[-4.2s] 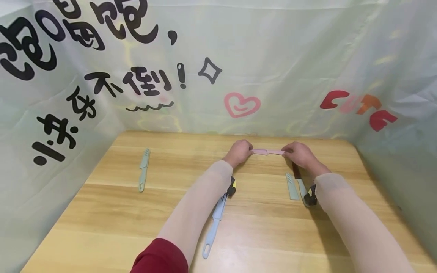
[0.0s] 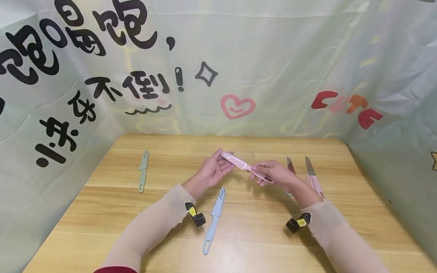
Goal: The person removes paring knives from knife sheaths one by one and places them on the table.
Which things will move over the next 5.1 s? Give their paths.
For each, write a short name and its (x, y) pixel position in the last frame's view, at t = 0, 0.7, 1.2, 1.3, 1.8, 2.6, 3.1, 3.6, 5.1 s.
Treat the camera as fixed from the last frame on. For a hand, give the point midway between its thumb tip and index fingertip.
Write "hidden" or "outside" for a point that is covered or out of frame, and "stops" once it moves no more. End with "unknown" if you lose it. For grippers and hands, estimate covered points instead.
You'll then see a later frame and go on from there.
pink-handled paring knife: (249, 168) (240, 172) (237, 175) (235, 175) (234, 178) (235, 182) (235, 182) (236, 182) (240, 183)
pink knife sheath: (234, 160) (225, 165) (222, 169) (221, 168) (219, 171) (219, 176) stops
left hand: (229, 151) (223, 157) (219, 161) (218, 162) (216, 165) stops
right hand: (254, 170) (248, 174) (243, 177) (243, 177) (241, 181) (240, 185) (240, 184) (240, 185) (244, 186)

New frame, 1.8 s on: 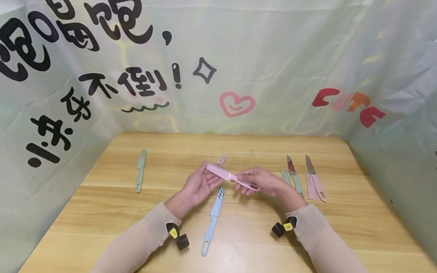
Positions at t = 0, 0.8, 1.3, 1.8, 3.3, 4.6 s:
pink-handled paring knife: (234, 177) (234, 182) (234, 181) (235, 182) (239, 183) (242, 182)

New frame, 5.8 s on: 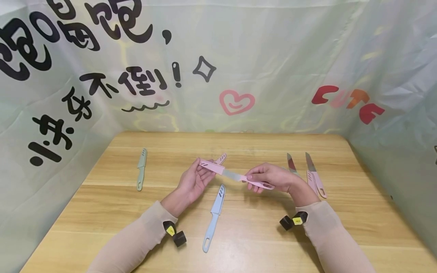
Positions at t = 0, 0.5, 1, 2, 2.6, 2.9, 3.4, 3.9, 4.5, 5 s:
pink-handled paring knife: (244, 178) (244, 179) (247, 180) (253, 176) (258, 173) (259, 171) (260, 168) (262, 165) (265, 162) (268, 162)
pink knife sheath: (212, 167) (211, 166) (211, 166) (208, 162) (215, 162) (220, 162) (228, 163) (234, 163) (238, 162) (243, 161)
left hand: (207, 160) (207, 160) (207, 160) (202, 156) (214, 158) (220, 158) (228, 159) (233, 158) (238, 157) (242, 156)
right hand: (250, 181) (250, 181) (253, 183) (260, 180) (264, 175) (264, 173) (266, 170) (268, 167) (271, 164) (274, 163)

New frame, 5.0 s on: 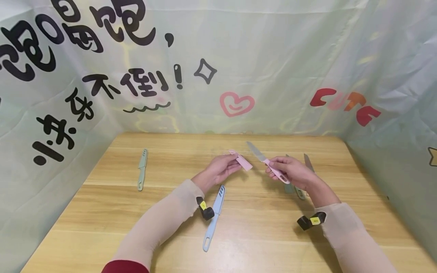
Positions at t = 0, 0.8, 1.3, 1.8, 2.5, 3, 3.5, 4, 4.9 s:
pink knife sheath: (242, 162) (248, 162) (250, 163) (252, 165) (256, 167) (258, 168) (259, 170) (262, 171) (262, 172)
left hand: (242, 156) (248, 157) (251, 158) (254, 161) (259, 163) (262, 164) (263, 165) (266, 167) (267, 167)
right hand: (273, 164) (274, 163) (276, 163) (276, 163) (278, 164) (280, 165) (280, 167) stops

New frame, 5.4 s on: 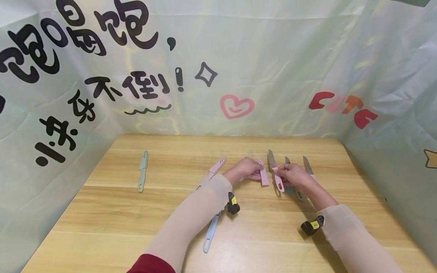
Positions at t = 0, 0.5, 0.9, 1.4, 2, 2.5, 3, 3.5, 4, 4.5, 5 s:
pink knife sheath: (264, 174) (265, 175) (265, 175) (266, 177) (267, 179) stops
left hand: (269, 170) (270, 171) (270, 172) (270, 173) (272, 177) (272, 178) (272, 178) (271, 180) stops

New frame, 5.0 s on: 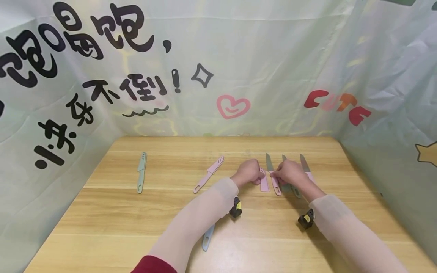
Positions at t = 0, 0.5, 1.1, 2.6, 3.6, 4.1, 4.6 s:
blue paring knife in sheath: (212, 227) (212, 227) (212, 227) (212, 227) (212, 227) (212, 227) (220, 211)
left hand: (265, 179) (264, 177) (261, 170) (236, 172) (229, 196) (225, 204) (224, 205)
right hand: (279, 178) (279, 178) (276, 169) (261, 170) (254, 181) (251, 188) (246, 196)

